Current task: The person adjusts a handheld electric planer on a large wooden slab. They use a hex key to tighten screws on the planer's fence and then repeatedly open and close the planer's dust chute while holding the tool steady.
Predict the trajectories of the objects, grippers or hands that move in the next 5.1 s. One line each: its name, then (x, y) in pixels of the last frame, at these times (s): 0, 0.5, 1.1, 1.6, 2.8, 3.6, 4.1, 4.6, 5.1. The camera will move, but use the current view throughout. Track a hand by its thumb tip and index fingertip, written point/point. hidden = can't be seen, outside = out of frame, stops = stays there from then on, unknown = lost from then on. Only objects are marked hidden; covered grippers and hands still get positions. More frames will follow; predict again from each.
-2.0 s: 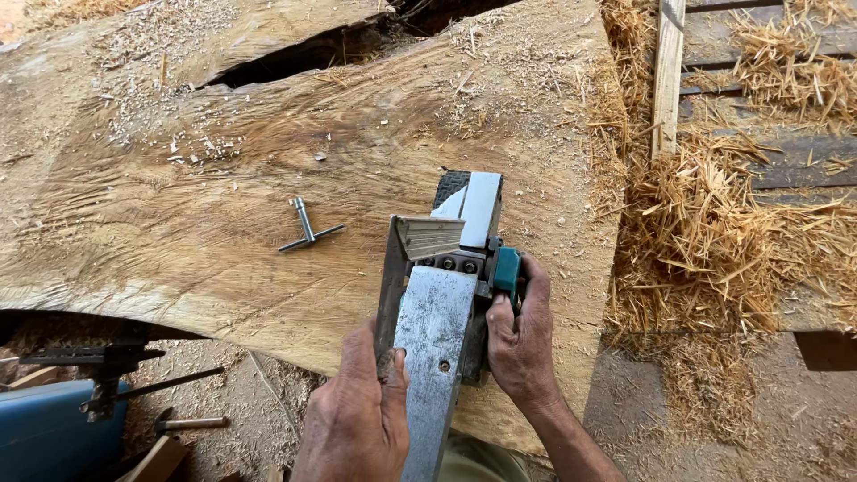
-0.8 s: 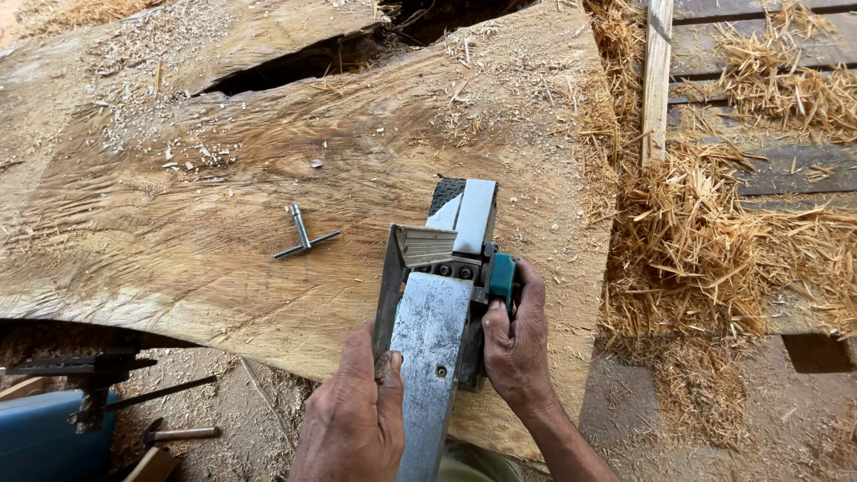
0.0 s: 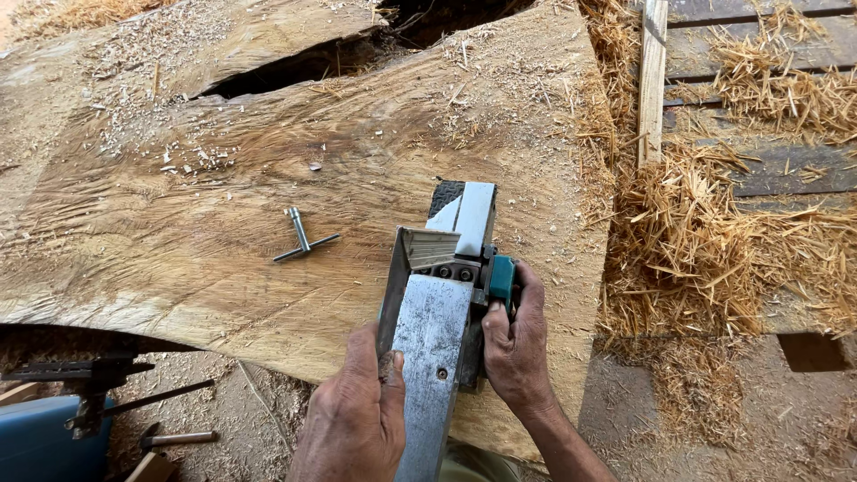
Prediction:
metal try square: (396, 278) (376, 258) (406, 262) (407, 264) (466, 278) (464, 279) (465, 280) (465, 281) (409, 269)
left hand: (394, 364)/(386, 319) (364, 298)/(377, 309) (410, 331)/(386, 259) (409, 333)/(388, 257) (448, 353)/(441, 266) (448, 352)/(441, 270) (449, 354)/(443, 270) (451, 352)/(443, 272) (411, 344)/(384, 266)

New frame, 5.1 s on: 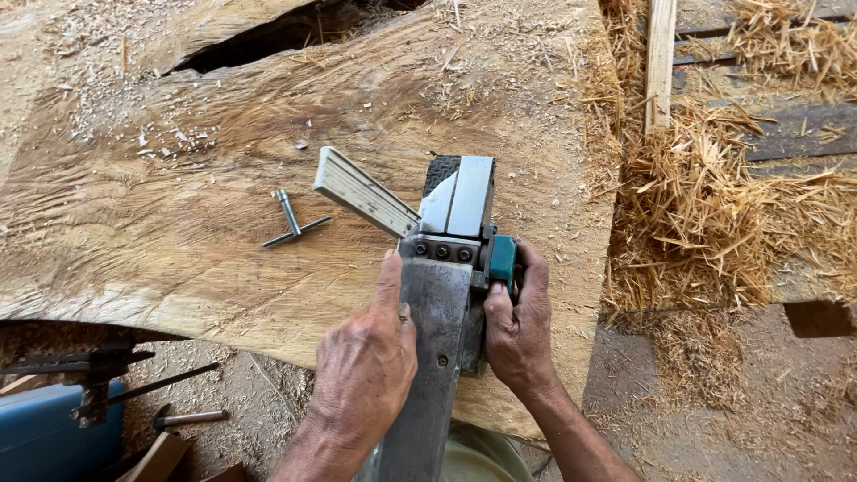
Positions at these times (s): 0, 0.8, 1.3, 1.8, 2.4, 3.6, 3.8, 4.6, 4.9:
teal and silver electric planer: (439, 288) (440, 289) (440, 288) (437, 290) (430, 285) (424, 278) stops
metal try square: (404, 250) (402, 252) (395, 263) (350, 254) (345, 240) stops
left hand: (411, 328)/(379, 249) (410, 324)/(377, 248) (396, 321)/(374, 256) (350, 286)/(337, 248) (370, 276)/(375, 244) (387, 273)/(400, 249) (386, 274)/(398, 249) (383, 283)/(400, 253) (379, 277)/(401, 252)
right hand: (503, 291)/(514, 243) (503, 298)/(515, 245) (503, 285)/(513, 244) (504, 294)/(509, 244) (490, 294)/(506, 236) (464, 289)/(460, 257) stops

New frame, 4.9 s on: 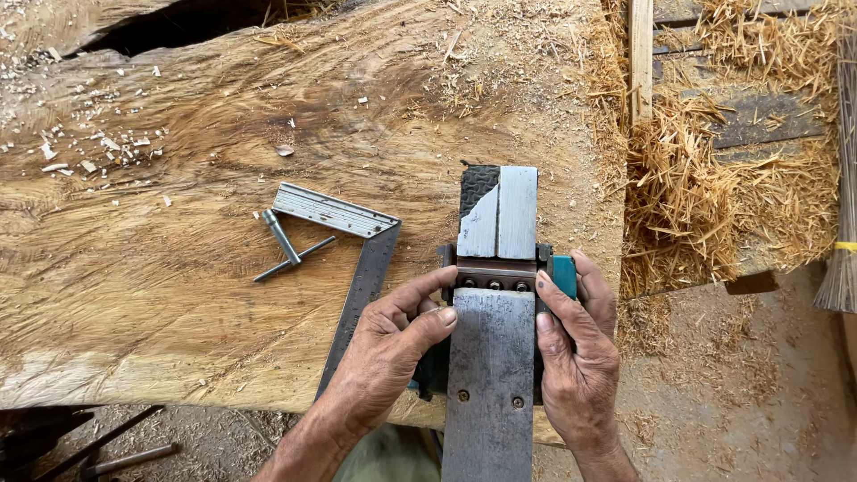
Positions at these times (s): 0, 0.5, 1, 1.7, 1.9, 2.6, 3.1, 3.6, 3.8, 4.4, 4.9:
teal and silver electric planer: (494, 311) (493, 313) (493, 314) (494, 311) (494, 311) (492, 311) (496, 319) (500, 320) (502, 321) stops
T-handle socket wrench: (287, 246) (287, 246) (287, 246) (287, 246) (287, 246) (282, 233) (263, 235) (463, 244) (497, 277) (518, 295) (511, 305)
left hand: (450, 318)/(453, 279) (455, 311)/(454, 275) (419, 309)/(420, 282) (433, 319)/(433, 296) (420, 326)/(419, 301) (298, 263)/(297, 259) (261, 236)/(256, 246) (481, 252)/(472, 268) (504, 283)/(495, 281) (492, 292)/(489, 292) (507, 269)/(512, 286)
right hand: (541, 319)/(534, 287) (541, 319)/(542, 278) (494, 297)/(496, 289) (499, 282)/(503, 278) (502, 281)/(505, 276) (500, 286)/(501, 276) (522, 296)/(523, 282) (527, 298)/(526, 281) stops

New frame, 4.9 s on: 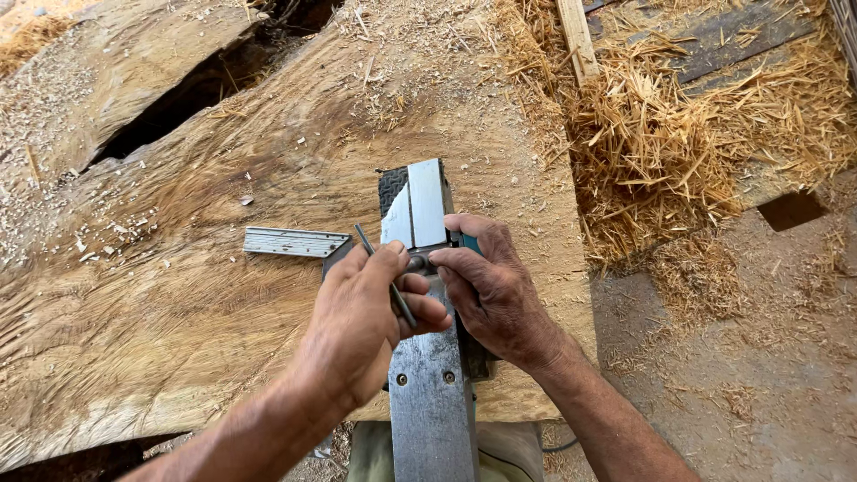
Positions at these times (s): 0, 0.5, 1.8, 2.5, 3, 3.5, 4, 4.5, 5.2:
T-handle socket wrench: (396, 277) (236, 312) (231, 318) stops
left hand: (392, 246)/(408, 261) (270, 310)/(256, 307) (366, 291)/(361, 258) (377, 303)/(366, 261) (378, 305)/(369, 264) (381, 305)/(370, 261) (382, 304)/(369, 259) (385, 306)/(369, 259) (388, 303)/(368, 263)
right hand: (441, 270)/(434, 259) (444, 277)/(431, 266) (457, 279)/(448, 256) (454, 277)/(446, 253) (454, 276)/(443, 252) (454, 276)/(444, 251) (456, 276)/(444, 252) (455, 278)/(442, 252) (420, 278)/(427, 269)

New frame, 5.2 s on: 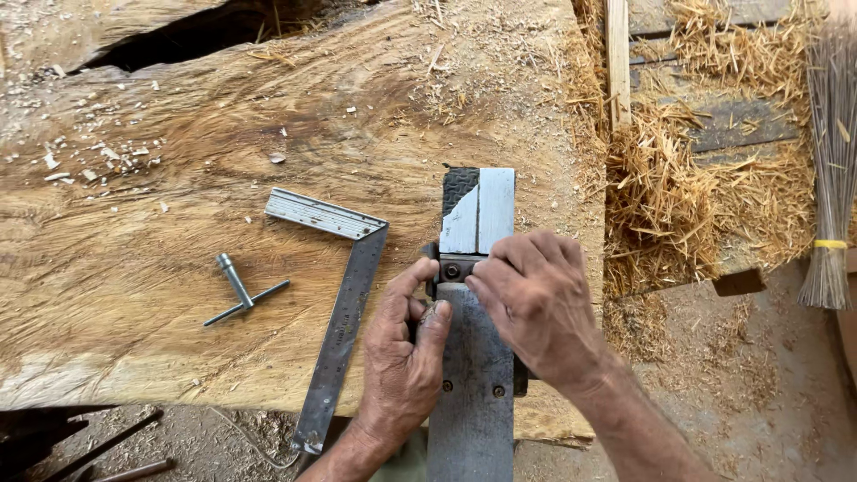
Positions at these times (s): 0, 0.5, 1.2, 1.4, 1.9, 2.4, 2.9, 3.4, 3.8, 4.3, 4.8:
teal and silver electric planer: (475, 307) (475, 308) (479, 302) (477, 306) (481, 310) (489, 313) (495, 313) stops
T-handle socket wrench: (240, 289) (240, 289) (237, 282) (229, 273) (230, 274) (221, 280) (477, 258) (477, 275) (512, 271) (503, 279) (486, 297)
left hand: (445, 308)/(430, 263) (443, 305)/(432, 267) (259, 303)/(254, 291) (251, 296)/(247, 291) (246, 292)/(239, 292) (208, 275)/(209, 268) (479, 259)/(457, 260) (462, 276)/(455, 277) (478, 285)/(480, 284) (487, 264)/(487, 265) (486, 268)/(493, 277)
right hand: (475, 288)/(485, 280) (473, 275)/(482, 270) (480, 272)/(487, 270) (478, 273)/(484, 271) (501, 287)/(502, 277) (522, 300)/(525, 287) (517, 306)/(515, 284) (517, 309)/(517, 285) (514, 307)/(513, 285) (512, 309)/(512, 290) (521, 306)/(517, 281)

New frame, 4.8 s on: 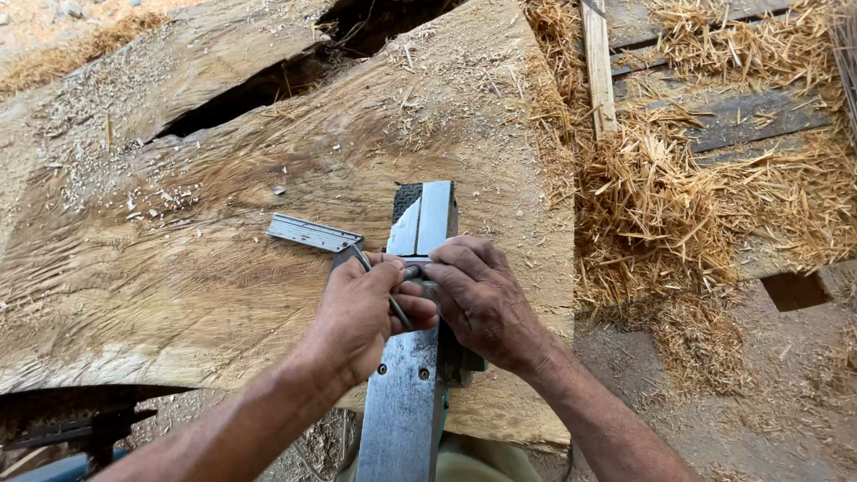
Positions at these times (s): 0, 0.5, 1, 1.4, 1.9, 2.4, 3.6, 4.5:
T-handle socket wrench: (392, 284) (249, 276) (240, 287) stops
left hand: (395, 260)/(407, 268) (262, 280)/(261, 278) (353, 286)/(356, 276) (367, 288)/(369, 266) (374, 288)/(383, 273) stops

